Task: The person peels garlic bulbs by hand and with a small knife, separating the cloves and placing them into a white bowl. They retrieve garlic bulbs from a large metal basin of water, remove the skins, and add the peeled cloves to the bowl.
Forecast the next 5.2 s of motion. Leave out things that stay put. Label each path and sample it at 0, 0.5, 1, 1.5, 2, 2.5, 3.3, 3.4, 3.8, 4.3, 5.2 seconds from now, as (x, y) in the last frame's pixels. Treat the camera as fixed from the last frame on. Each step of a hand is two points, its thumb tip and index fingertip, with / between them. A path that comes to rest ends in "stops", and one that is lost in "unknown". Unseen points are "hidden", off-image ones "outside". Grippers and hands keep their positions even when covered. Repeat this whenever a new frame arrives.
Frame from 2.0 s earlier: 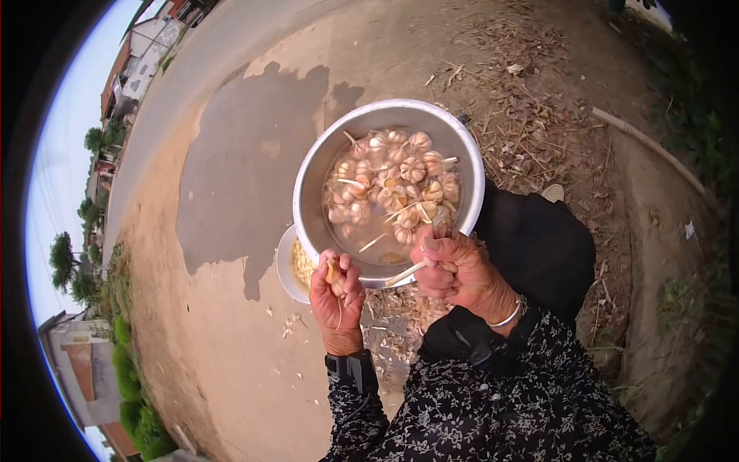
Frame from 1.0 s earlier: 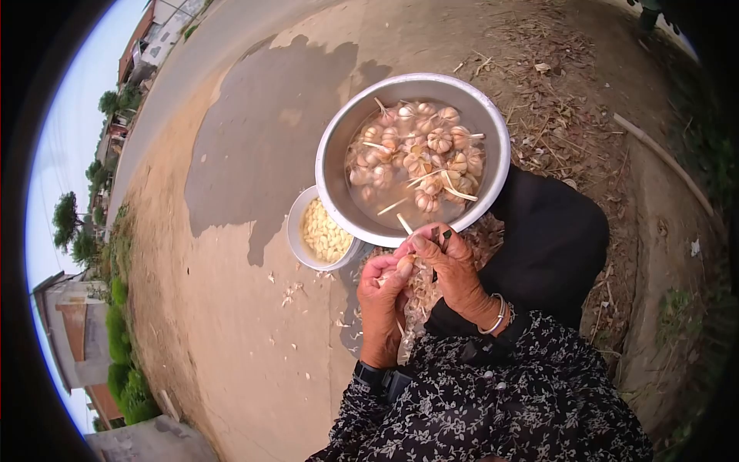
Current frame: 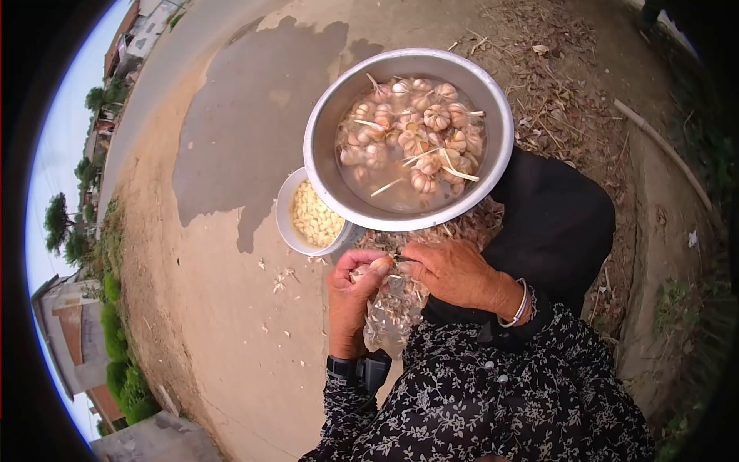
small metal knife: (403, 258) (398, 277) (406, 264) (416, 261) (405, 270) (404, 266) (409, 270) (411, 271) (421, 261) (414, 275) (414, 273)
partial garlic bulb with thin stem: (359, 274) (373, 295) (369, 285) (364, 276) (363, 283) (379, 286) (404, 289) (395, 294) (380, 281) (386, 284) (396, 289)
garlic clove: (381, 264) (384, 277) (394, 272) (386, 270) (386, 275) (394, 270) stops
left hand: (384, 263)/(379, 255) (378, 273)/(384, 272) (403, 267)/(404, 261) (384, 271)/(375, 264) (388, 280)/(387, 267) (394, 274)/(401, 261) (397, 272)/(404, 266) (390, 270)/(401, 266) (396, 273)/(399, 260) (399, 285)/(401, 268) (391, 273)/(392, 263)
right hand: (406, 268)/(418, 260) (408, 281)/(418, 276) (413, 265)/(418, 265) (420, 271)/(435, 267) (409, 276)/(425, 272) (412, 271)/(416, 274) (418, 271)/(428, 270) (420, 274)/(431, 271) (428, 268)/(439, 264) (429, 281)/(434, 276) (425, 273)/(434, 269)

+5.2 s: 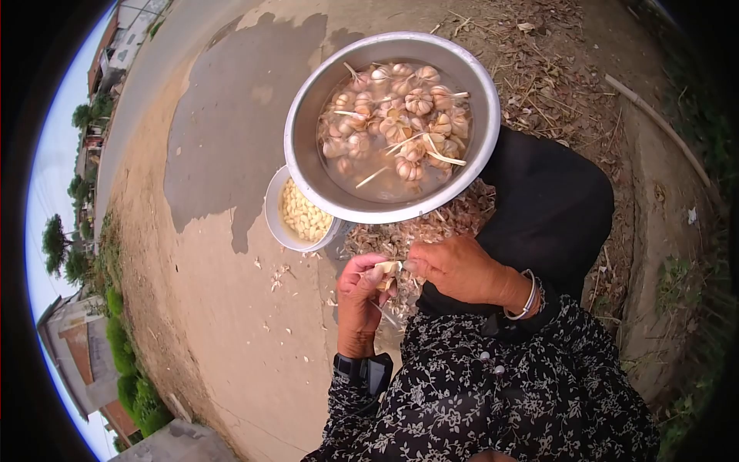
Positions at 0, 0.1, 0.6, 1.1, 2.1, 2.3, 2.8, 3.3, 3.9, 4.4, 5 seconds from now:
small metal knife: (402, 266) (396, 271) (400, 265) (410, 258) (392, 249) (400, 258) (436, 218) (416, 239) (407, 250) (398, 262) (396, 274)
partial garlic bulb with thin stem: (385, 283) (382, 288) (380, 286) (292, 231) (373, 280) (377, 289) (366, 271) (376, 266) (359, 270) (356, 275) (381, 289)
garlic clove: hidden hidden hidden hidden hidden hidden (410, 244) (398, 248) (384, 263) (384, 266) (386, 276)
left hand: (378, 267)/(380, 256) (373, 270)/(383, 258) (371, 257)/(391, 256) (277, 220)/(288, 216) (391, 272)/(379, 258) (404, 282)/(390, 266) (368, 264)/(362, 256) (387, 255)/(382, 252) (375, 260)/(374, 253) (386, 269)/(379, 263) (375, 265)/(376, 265)
right hand: (414, 265)/(423, 260) (408, 269)/(413, 268) (409, 267)/(414, 267) (416, 262)/(431, 260) (387, 270)/(395, 250) (393, 281)/(392, 263) (417, 229)/(421, 226) (398, 253)/(402, 246) (413, 261)/(424, 249) (407, 271)/(419, 263) (407, 276)/(410, 270)

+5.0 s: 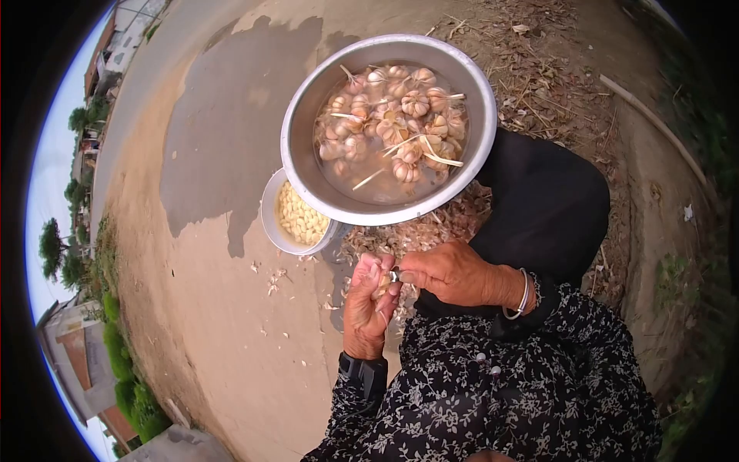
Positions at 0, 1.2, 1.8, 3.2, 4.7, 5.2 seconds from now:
small metal knife: (395, 276) (399, 289) (407, 272) (400, 292) hidden (415, 261)
garlic clove: (385, 278) (387, 286) (381, 262) (392, 293) hidden (379, 261)
left hand: (373, 267)/(374, 268) (377, 287)/(388, 285) (365, 259)/(380, 253) (396, 301)/(397, 289) (390, 277)/(388, 264) (371, 258)/(371, 248)
right hand: (406, 278)/(409, 271) (410, 291)/(417, 286) (418, 275)/(424, 272) (417, 289)/(424, 284) (413, 277)/(419, 270) (423, 271)/(437, 266)

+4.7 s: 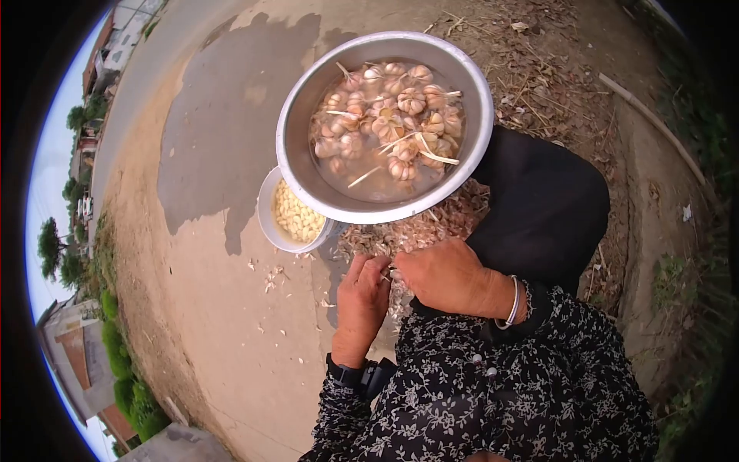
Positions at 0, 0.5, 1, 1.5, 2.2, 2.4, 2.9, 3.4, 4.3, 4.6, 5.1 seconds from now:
small metal knife: hidden (410, 260) (399, 259) (407, 269) (400, 254) (398, 249) (392, 273) (425, 240) (392, 270) (396, 270) (403, 269)
partial garlic bulb with thin stem: hidden hidden hidden hidden (365, 279) (368, 282) (366, 284) (364, 291) (361, 282) (352, 293) (288, 242)
garlic clove: hidden (374, 260) (381, 261) (375, 293) (381, 279) (387, 283) (382, 287) (384, 287) (378, 274) (355, 264) hidden
left hand: (384, 276)/(383, 263) (366, 257)/(366, 246) (371, 258)/(374, 249) (360, 276)/(374, 278) (375, 274)/(375, 268) (394, 282)/(384, 269) (386, 287)/(380, 271) (384, 298)/(391, 268) (375, 275)/(374, 263) (344, 263)/(355, 248) (274, 222)/(285, 215)
right hand: (407, 276)/(414, 269) (417, 270)/(432, 265) (406, 269)/(419, 263) (414, 275)/(424, 279) (403, 280)/(412, 270) (408, 258)/(418, 251) (398, 283)/(403, 265) (425, 259)/(416, 254) (402, 284)/(414, 277) (406, 327)/(414, 319) (402, 288)/(407, 261)

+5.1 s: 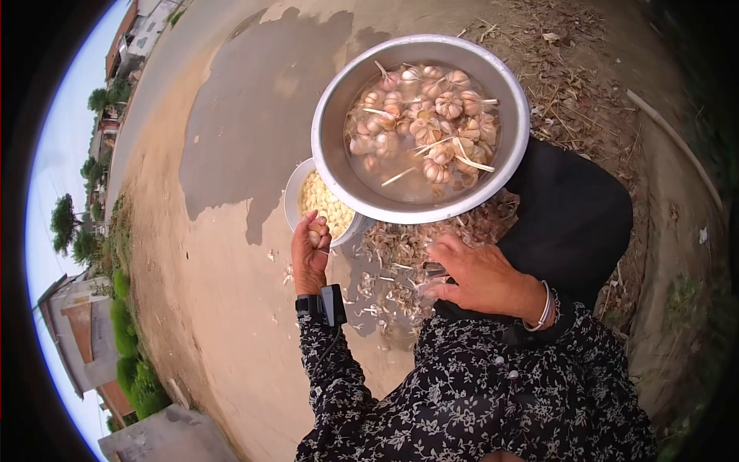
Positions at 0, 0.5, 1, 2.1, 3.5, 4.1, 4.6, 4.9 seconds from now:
small metal knife: (435, 270) (426, 262) (444, 259) (419, 268) hidden (422, 268) (430, 268) (434, 262)
partial garlic bulb with thin stem: (316, 236) (379, 280) (384, 275) (404, 291) hidden hidden (409, 280) (407, 277)
garlic clove: hidden (378, 249) (385, 251) (410, 268) (413, 278) (415, 267) (410, 259) (405, 255)
left hand: (304, 214)/(315, 208) (370, 248)/(379, 247) (387, 254)/(384, 240) (398, 256)/(403, 259) (407, 262)/(404, 266) (412, 261)/(423, 252) (391, 252)/(415, 253) (388, 250)/(408, 250)
right hand: (433, 289)/(439, 263) (433, 273)/(442, 258) (440, 280)/(456, 255) (431, 276)/(443, 269) (434, 284)/(444, 274) (432, 272)/(419, 259) (439, 272)/(437, 267) (442, 268)/(447, 264)

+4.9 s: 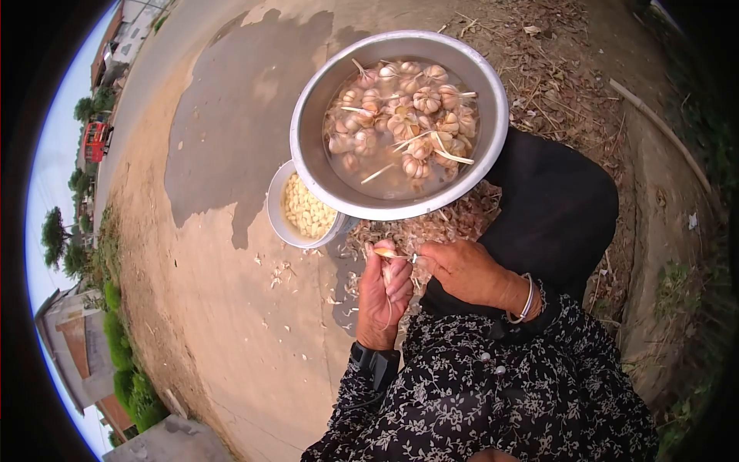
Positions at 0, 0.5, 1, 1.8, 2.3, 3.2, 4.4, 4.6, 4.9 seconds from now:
small metal knife: (416, 258) (417, 257) (418, 257) (402, 262) (404, 269) hidden (406, 288) (409, 275) (414, 254)
partial garlic bulb with thin stem: (389, 274) hidden hidden hidden (398, 290) (370, 286) (379, 282) (353, 277) (311, 246)
garlic clove: (386, 252) (395, 262) (369, 264) (393, 264) (394, 261) (369, 261) (380, 259) (348, 250) hidden
left hand: (369, 247)/(389, 247) (396, 263)/(394, 249) (371, 265)/(374, 252) (388, 267)/(400, 255) (387, 260)/(396, 250) (361, 257)/(373, 244) (366, 250)/(386, 252) (335, 247)/(355, 245) (301, 229)/(312, 225)
right hand: (424, 263)/(429, 259) (416, 270)/(426, 259) (433, 263)/(439, 259) (410, 266)/(417, 264) (413, 273)/(418, 279) (424, 261)/(436, 253) (416, 284)/(419, 290) (416, 277)/(421, 276) (417, 265)/(432, 259)

